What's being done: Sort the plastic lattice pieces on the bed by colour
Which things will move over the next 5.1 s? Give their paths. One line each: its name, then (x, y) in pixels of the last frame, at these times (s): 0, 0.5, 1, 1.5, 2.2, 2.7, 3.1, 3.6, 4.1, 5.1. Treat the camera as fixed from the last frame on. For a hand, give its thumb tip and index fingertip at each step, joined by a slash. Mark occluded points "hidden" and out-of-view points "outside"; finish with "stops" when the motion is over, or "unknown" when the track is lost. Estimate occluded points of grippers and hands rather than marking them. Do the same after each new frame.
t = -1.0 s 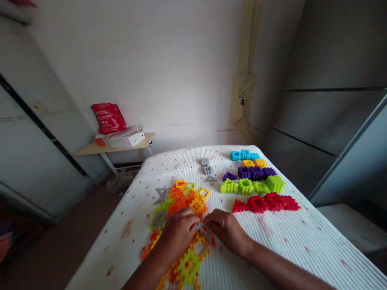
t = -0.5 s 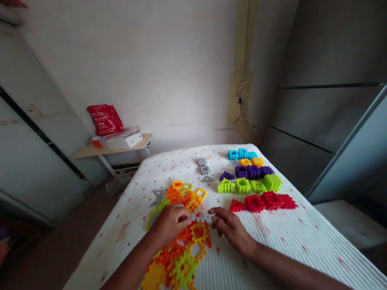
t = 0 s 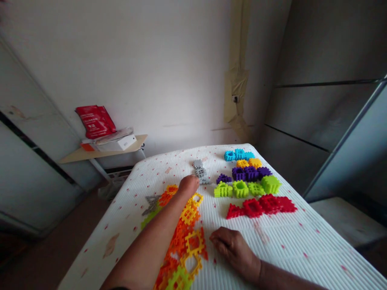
grey triangular lattice piece: (152, 201) (152, 201) (152, 201) (152, 201) (152, 201) (149, 205) (148, 208) (184, 225) (192, 240) (201, 183)
left hand: (200, 185)/(198, 183) (200, 187)/(198, 182) (199, 185)/(198, 186) (199, 187)/(197, 187) (156, 190)/(158, 189) (148, 202)/(145, 204) (147, 204)/(146, 205) (183, 234)/(179, 209) (183, 244)/(185, 247) (199, 182)/(196, 180)
right hand: (216, 240)/(212, 246) (216, 243)/(210, 247) (216, 245)/(210, 248) (215, 245)/(210, 249) (213, 245)/(209, 250) (213, 245)/(210, 249) (212, 240)/(208, 244) (189, 219)/(189, 220) (195, 233)/(194, 231) (219, 245)/(212, 248)

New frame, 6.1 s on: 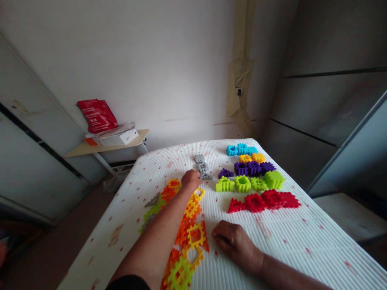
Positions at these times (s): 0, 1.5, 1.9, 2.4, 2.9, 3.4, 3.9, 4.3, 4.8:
grey triangular lattice piece: (153, 201) (158, 200) (177, 206) (189, 226) (196, 237) (201, 198) (204, 176) stops
left hand: (201, 180)/(200, 179) (152, 203)/(151, 199) (168, 210)/(168, 207) (177, 222)/(186, 215) (186, 241)/(184, 249) (191, 183)/(192, 184) (198, 178)/(198, 182) stops
right hand: (219, 238)/(213, 242) (215, 234)/(212, 238) (188, 218)/(188, 216) (195, 225)/(193, 226) (199, 233)/(197, 233) (219, 239)/(214, 243) stops

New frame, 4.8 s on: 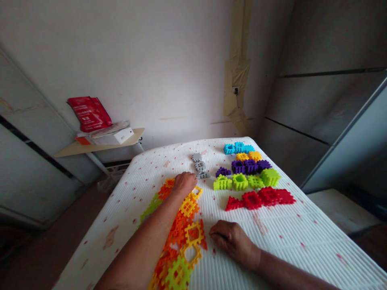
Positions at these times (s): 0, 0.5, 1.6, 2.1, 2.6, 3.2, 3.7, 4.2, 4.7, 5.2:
grey square lattice piece: (145, 225) (145, 225) (152, 207) (196, 161) (198, 163) stops
left hand: (197, 179)/(195, 180) (146, 200)/(151, 198) (150, 217)/(147, 198) (197, 167)/(196, 157) (198, 169)/(198, 159) unknown
right hand: (216, 237)/(210, 241) (214, 237)/(211, 242) (213, 237)/(210, 241) (214, 237)/(210, 242) (215, 238)/(209, 242) (215, 238)/(209, 243) (215, 238)/(210, 243) (213, 237)/(210, 242) (208, 225)/(204, 224) (185, 216)/(188, 205)

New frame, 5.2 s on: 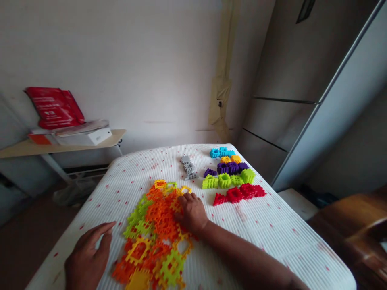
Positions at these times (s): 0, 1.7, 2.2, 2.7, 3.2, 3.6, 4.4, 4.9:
yellow square grid piece: (180, 205) (229, 155) (226, 158) stops
yellow square frame piece: (160, 184) (160, 184) (160, 184) (160, 184) (160, 184) (157, 184) (162, 188) (177, 195)
right hand: (176, 213)/(179, 203) (230, 160)/(223, 153) (230, 162)/(222, 156) (230, 160)/(223, 155) (205, 159)/(200, 158) (160, 189)/(153, 179) (165, 185)/(157, 181) (183, 197)/(173, 191)

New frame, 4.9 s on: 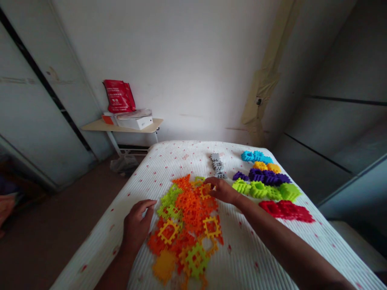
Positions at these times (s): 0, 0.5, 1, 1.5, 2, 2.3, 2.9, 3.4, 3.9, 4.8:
yellow square frame piece: (206, 190) (203, 191) (242, 162) (241, 166) (242, 168) (244, 167) (244, 167) (244, 167) (244, 167) hidden
yellow square frame piece: hidden hidden hidden hidden hidden hidden hidden (209, 198) (209, 200) (242, 165)
right hand: (211, 194)/(202, 185) (209, 197)/(199, 183) (246, 167)/(239, 159) (238, 164)/(239, 161) (238, 164)/(237, 161) (208, 173)/(202, 172) (203, 178)/(199, 175) (213, 193)/(209, 190) (212, 210)/(205, 196) (248, 169)/(241, 163)

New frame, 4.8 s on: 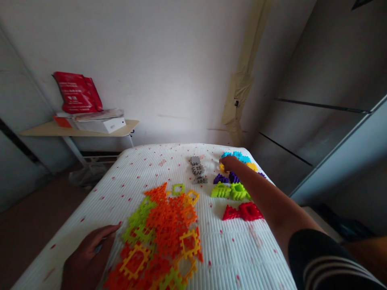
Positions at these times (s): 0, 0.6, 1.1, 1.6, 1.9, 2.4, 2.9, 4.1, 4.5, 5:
yellow round-holed frame piece: (192, 197) (192, 197) (192, 197) (185, 198) (185, 198) (220, 161) (223, 167) stops
right hand: (228, 171)/(221, 165) (227, 173)/(220, 166) (210, 176)/(203, 171) (187, 209)/(191, 193) (189, 206)/(190, 192) (225, 164)/(218, 156) (226, 166)/(223, 162) (228, 172)/(221, 168) (227, 172)/(220, 166) (178, 202)/(182, 191)

